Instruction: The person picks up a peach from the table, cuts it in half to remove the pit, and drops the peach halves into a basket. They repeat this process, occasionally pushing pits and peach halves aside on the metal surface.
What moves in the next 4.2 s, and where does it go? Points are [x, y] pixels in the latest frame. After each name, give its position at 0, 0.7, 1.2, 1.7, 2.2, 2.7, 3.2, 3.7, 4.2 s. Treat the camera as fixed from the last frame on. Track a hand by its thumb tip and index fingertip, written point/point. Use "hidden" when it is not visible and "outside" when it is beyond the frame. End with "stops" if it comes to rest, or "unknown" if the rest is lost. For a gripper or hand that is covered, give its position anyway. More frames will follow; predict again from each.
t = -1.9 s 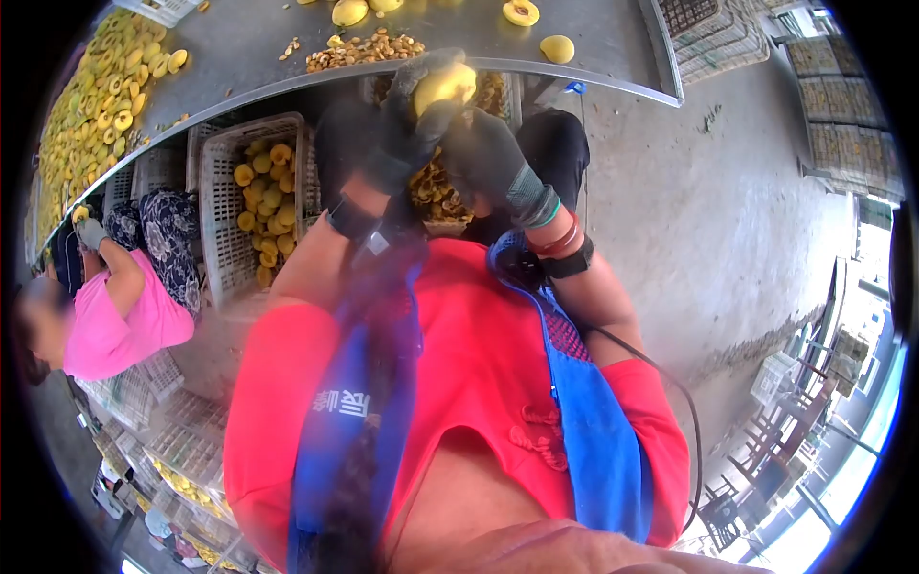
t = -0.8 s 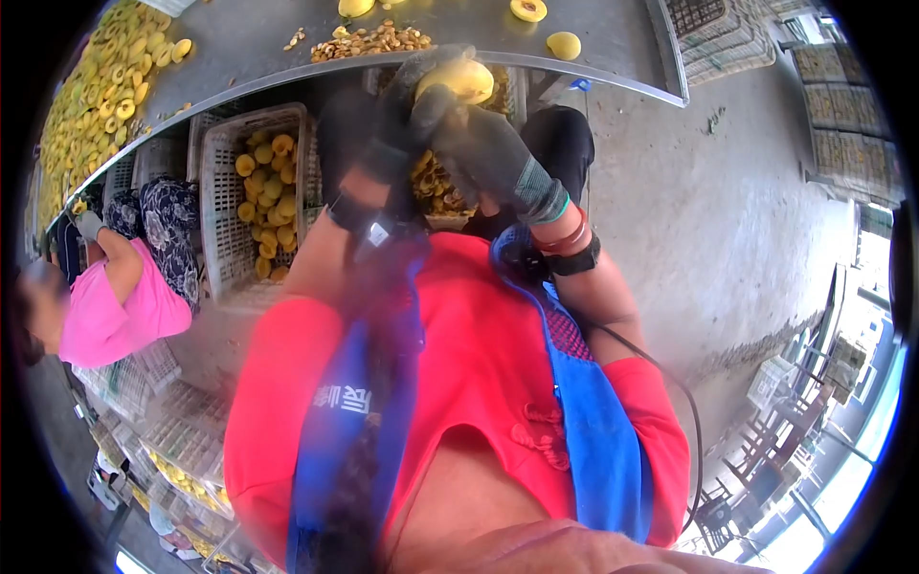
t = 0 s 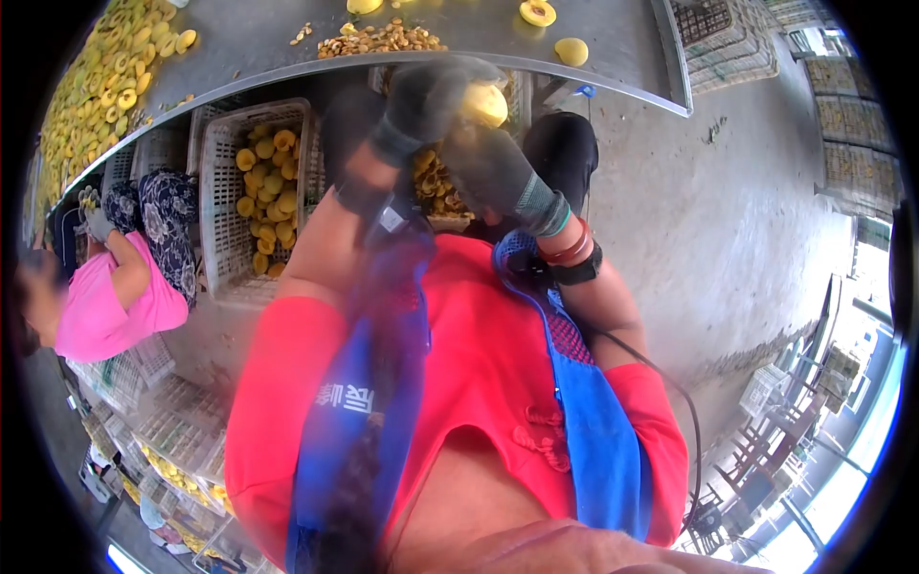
small pitting knife: hidden [438, 139] [478, 121] [531, 113] [522, 101] [512, 88] [496, 106] [458, 125] [509, 119]
yellow peach half: [482, 103] [348, 76] hidden hidden hidden hidden hidden hidden hidden
yellow peach half: [537, 13] [537, 13] [537, 13] [533, 19] [492, 34] [502, 63] [496, 81] [418, 56] hidden
left hand: [469, 80]/[487, 77] [320, 71]/[308, 45] [434, 10]/outside [537, 14]/[530, 6] [497, 34]/[487, 16] [500, 69]/[497, 38] [485, 80]/[495, 53] [396, 54]/[396, 37] [502, 23]/[503, 3]
right hand: [445, 153]/[441, 152] [429, 167]/[437, 161] [468, 139]/[471, 142] [516, 121]/[520, 126] [497, 102]/[505, 108] [490, 106]/[492, 110] [482, 125]/[480, 139] [448, 157]/[449, 164] [491, 127]/[497, 129]

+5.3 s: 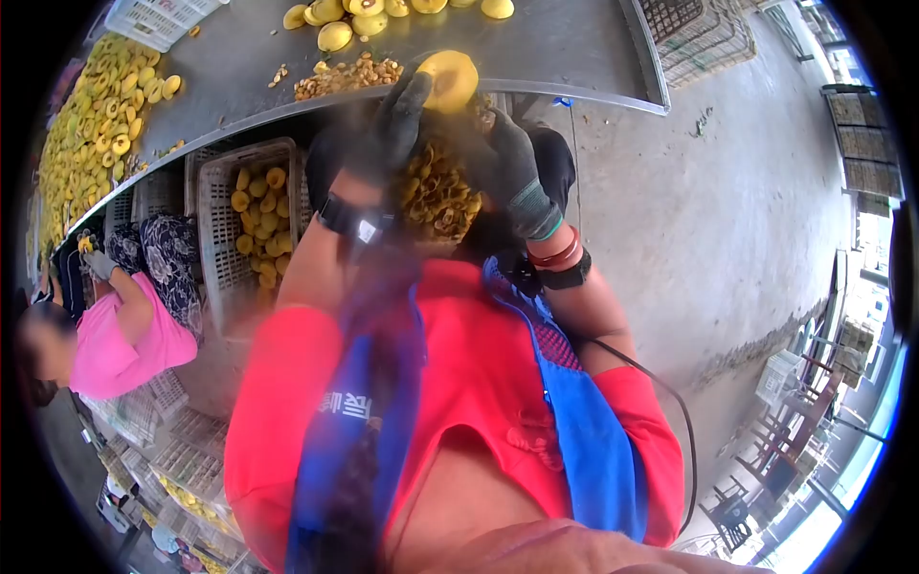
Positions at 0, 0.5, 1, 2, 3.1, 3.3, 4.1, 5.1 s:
small pitting knife: [485, 115] [472, 120] [456, 124] [436, 151] [388, 141] [388, 142] hidden [414, 158]
yellow peach half: [447, 80] [427, 89] [430, 104] [426, 128] [382, 118] [384, 121] [374, 103] [269, 117]
left hand: [420, 78]/[438, 61] [425, 94]/[412, 63] [425, 100]/[418, 79] [407, 126]/[430, 104] [355, 116]/[371, 91] [355, 115]/[378, 95] [345, 101]/[363, 94] [262, 118]/[249, 110]
right hand: [457, 130]/[465, 134] [451, 133]/[454, 138] [440, 144]/[441, 146] [421, 187]/[429, 200] [383, 168]/[395, 151] [385, 182]/[394, 166] [423, 162]/[420, 154] [422, 174]/[419, 161]

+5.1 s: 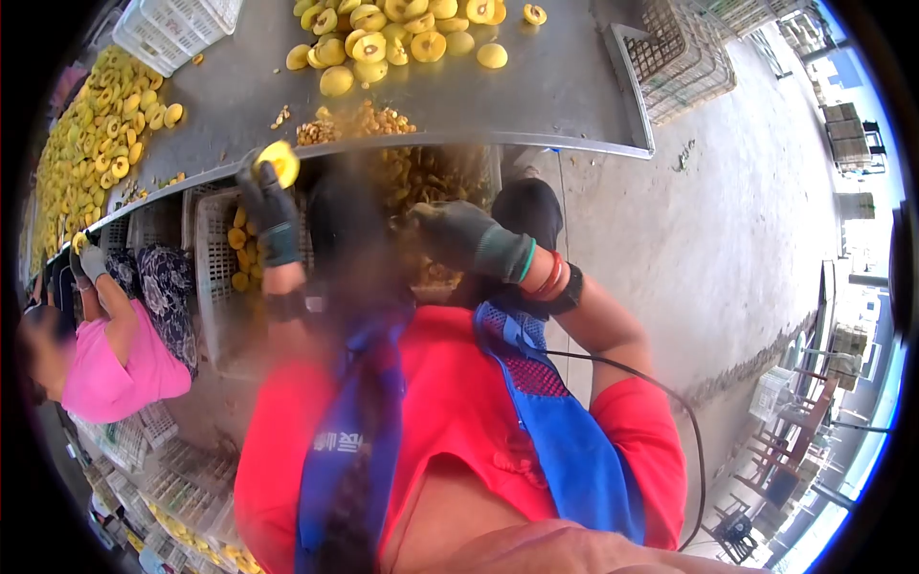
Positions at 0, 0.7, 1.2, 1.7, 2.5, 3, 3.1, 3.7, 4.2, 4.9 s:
small pitting knife: [418, 212] [558, 28] outside [492, 2] [537, 37] [512, 75] [500, 104] [449, 198] [455, 192] [447, 200]
pile of peach halves: [391, 29] [391, 29] [414, 44] [421, 57] [424, 59] [412, 156] stops
yellow-green peach half: hidden hidden hidden hidden hidden [444, 72] [437, 104] [408, 182] [429, 188] [429, 192]
left hand: [271, 164]/[258, 154] [295, 37]/[287, 26] unknown
right hand: [425, 228]/[423, 216] [549, 32]/[559, 26] outside [487, 13]/outside [525, 47]/[528, 37] [470, 86]/[491, 68] [457, 114]/[482, 91] [432, 228]/[445, 203] [431, 224]/[447, 215] [429, 229]/[441, 217]

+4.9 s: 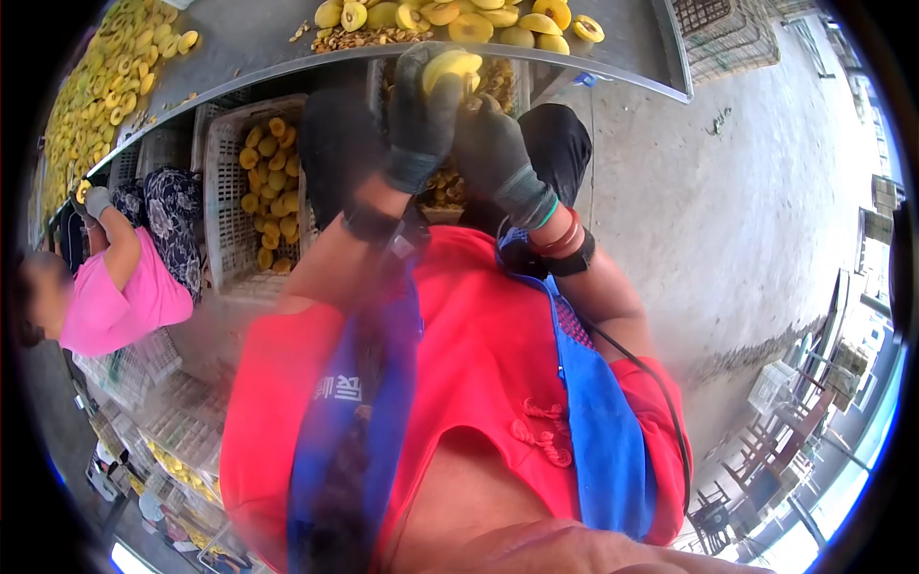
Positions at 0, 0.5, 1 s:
left hand: [473, 82]/[452, 49] [438, 71]/[434, 43] [442, 72]/[439, 42]

